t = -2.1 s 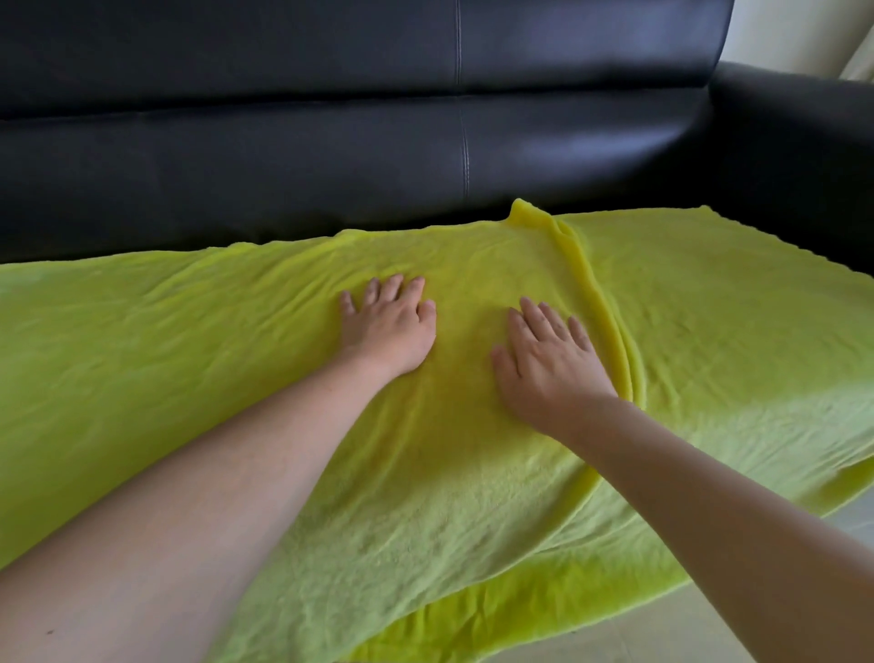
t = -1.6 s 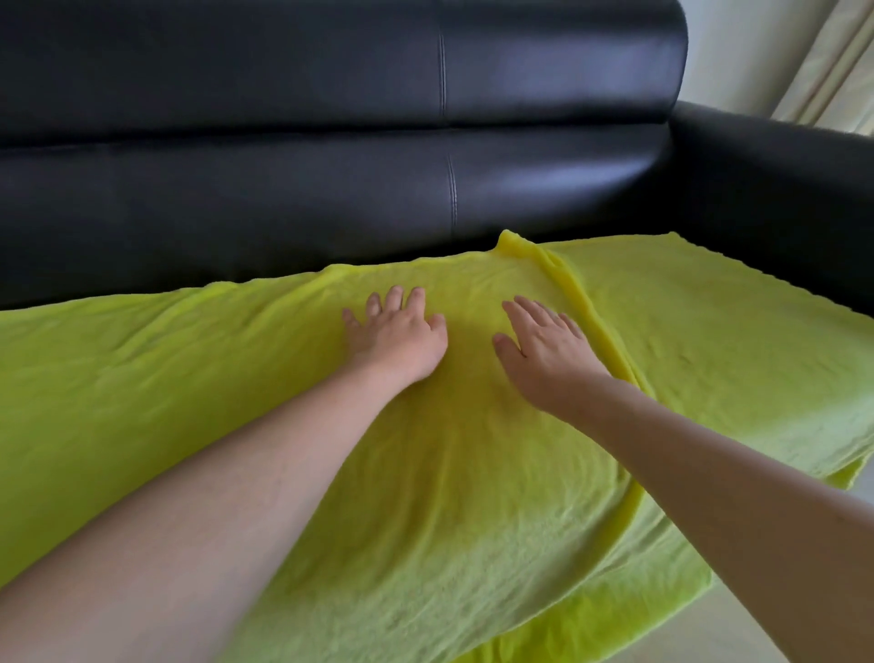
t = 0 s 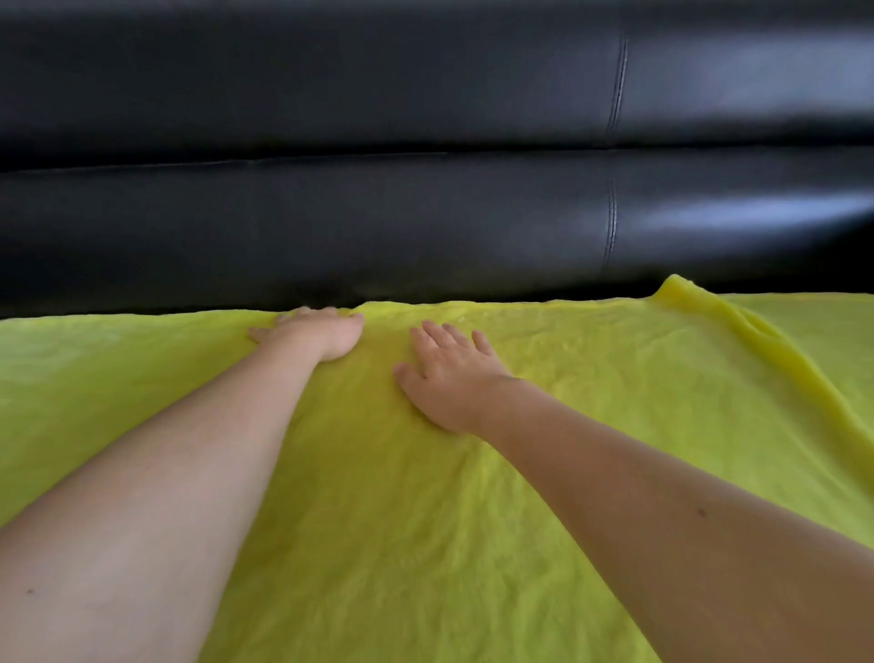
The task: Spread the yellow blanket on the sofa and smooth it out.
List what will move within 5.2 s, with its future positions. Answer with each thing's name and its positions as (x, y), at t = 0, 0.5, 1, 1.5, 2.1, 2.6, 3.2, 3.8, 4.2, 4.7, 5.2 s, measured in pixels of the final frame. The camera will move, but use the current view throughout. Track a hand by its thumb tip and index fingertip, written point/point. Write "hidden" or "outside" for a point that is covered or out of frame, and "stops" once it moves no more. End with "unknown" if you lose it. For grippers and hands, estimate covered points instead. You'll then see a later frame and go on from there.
yellow fleece blanket: (410, 478) (388, 474) (395, 475) (379, 481) (494, 485) (667, 466) (685, 437) (696, 444) (680, 439) (733, 450) (857, 561)
left hand: (355, 314)/(327, 306) (331, 315)/(322, 309) (393, 314)/(393, 306) (308, 320)/(273, 314) (496, 308)/(467, 296) (704, 310)/(674, 293) (712, 319)/(673, 301) (716, 319)/(674, 301) (714, 310)/(670, 293) (783, 313)/(731, 299) outside/(823, 373)
right hand: (398, 363)/(414, 324) (395, 370)/(411, 334) (397, 372)/(413, 334) (395, 372)/(411, 333) (595, 326)/(597, 290) (780, 327)/(770, 300) (769, 323)/(755, 303) (788, 309)/(771, 297) (771, 315)/(750, 300) (839, 298)/(816, 276) outside

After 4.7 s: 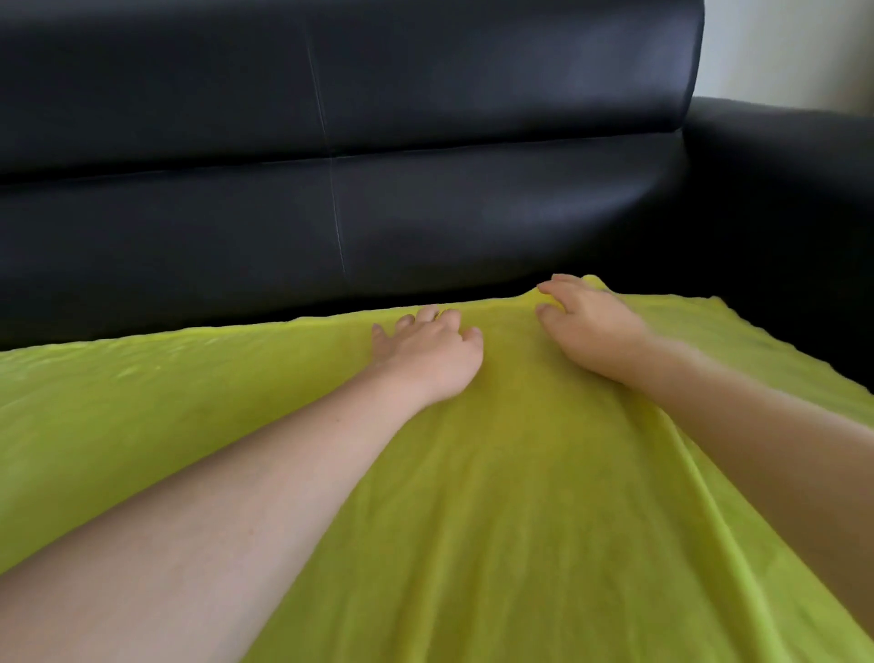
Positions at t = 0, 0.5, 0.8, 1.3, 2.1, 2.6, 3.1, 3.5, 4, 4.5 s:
yellow fleece blanket: (437, 472) (475, 598) (500, 609) (531, 489) (553, 447) (550, 445) (560, 440) (571, 443) stops
left hand: (472, 324)/(454, 308) (521, 438)/(480, 389) (527, 442)/(480, 389) (590, 327)/(552, 299) (597, 316)/(566, 298) stops
right hand: (541, 301)/(539, 278) (629, 409)/(635, 354) (683, 411)/(682, 365) (668, 317)/(665, 287) (652, 311)/(651, 296) (615, 305)/(609, 290) (690, 300)/(685, 288) (696, 268)/(682, 268) (699, 286)/(675, 256) (654, 313)/(663, 298)

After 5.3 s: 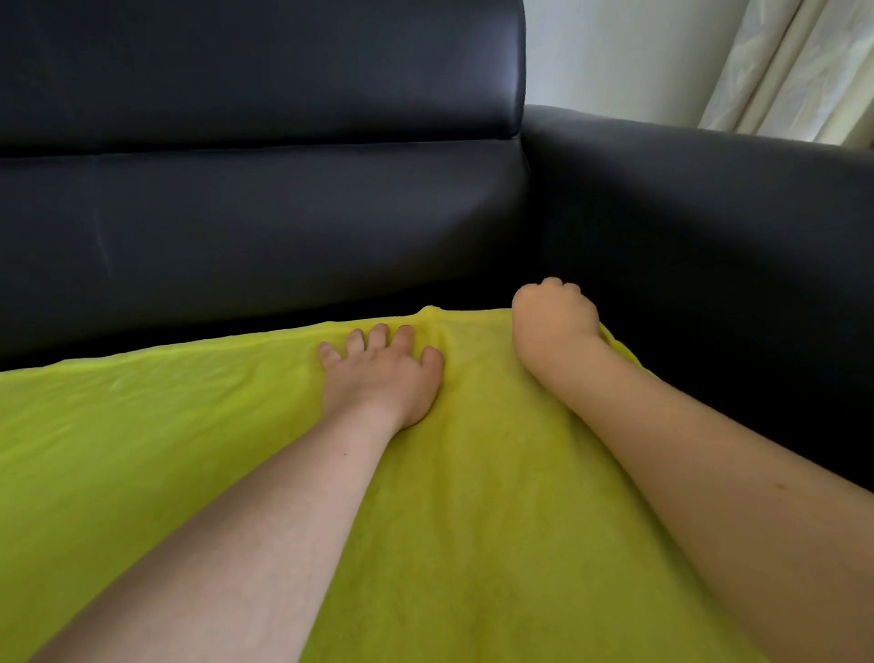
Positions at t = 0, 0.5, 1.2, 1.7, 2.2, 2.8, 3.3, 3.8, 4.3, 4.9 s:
yellow fleece blanket: (410, 492) (414, 489) (415, 493) (411, 492) (411, 494) (409, 490) (412, 485) (408, 467) (406, 463) (395, 464)
left hand: (431, 344)/(407, 319) (431, 345)/(407, 320) (431, 344)/(406, 319) (428, 343)/(407, 320) (428, 344)/(407, 321) (429, 343)/(408, 319) (417, 336)/(414, 315) (417, 324)/(409, 306) (419, 322)/(408, 305) (410, 334)/(393, 315)
right hand: (535, 313)/(534, 304) (535, 316)/(533, 316) (527, 282)/(512, 268) (494, 329)/(500, 309) (497, 329)/(506, 307) (498, 326)/(508, 306) (539, 322)/(532, 331) (535, 311)/(527, 317) (532, 316)/(527, 316) (533, 313)/(526, 306)

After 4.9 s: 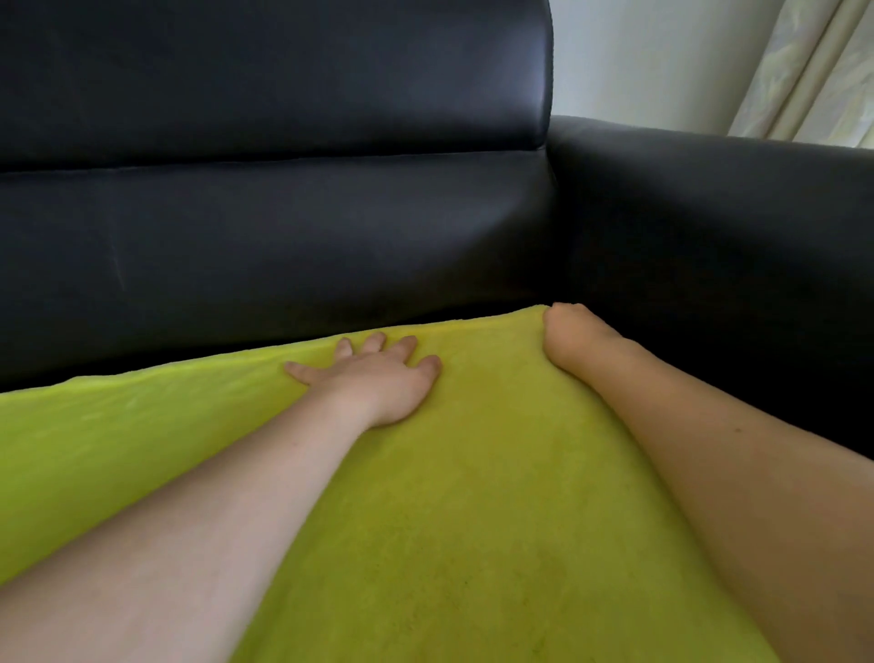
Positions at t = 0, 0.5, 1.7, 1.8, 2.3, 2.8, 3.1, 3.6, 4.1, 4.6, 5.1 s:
yellow fleece blanket: (417, 492) (427, 524) (367, 645) (372, 640) (374, 635) (374, 634) (375, 632) (336, 579) (328, 534) (320, 546) (243, 551)
left hand: (435, 354)/(414, 333) (436, 351)/(411, 332) (396, 450)/(366, 395) (396, 450)/(366, 395) (393, 450)/(364, 393) (394, 449)/(365, 394) (394, 451)/(364, 394) (368, 403)/(348, 363) (322, 377)/(304, 351) (292, 370)/(274, 346) (120, 388)/(79, 380)
right hand: (561, 331)/(552, 323) (532, 367)/(546, 338) (581, 443)/(635, 407) (578, 439)/(650, 410) (574, 430)/(616, 420) (665, 451)/(679, 449) (559, 412)/(580, 383) (458, 349)/(469, 324) (493, 335)/(527, 318) (350, 345)/(366, 316) (322, 364)/(350, 337)

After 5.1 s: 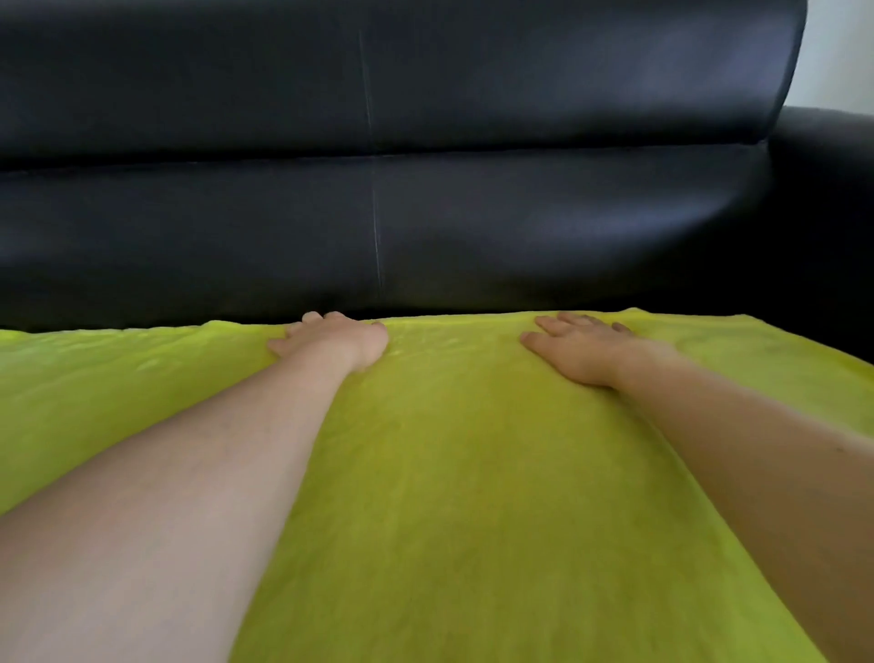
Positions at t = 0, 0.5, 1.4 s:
yellow fleece blanket: (444, 478) (497, 490) (529, 508)
left hand: (368, 331)/(330, 322) (522, 332)/(491, 312) (562, 335)/(525, 317)
right hand: (523, 333)/(536, 314) (610, 315)/(615, 296) (655, 330)/(666, 314)

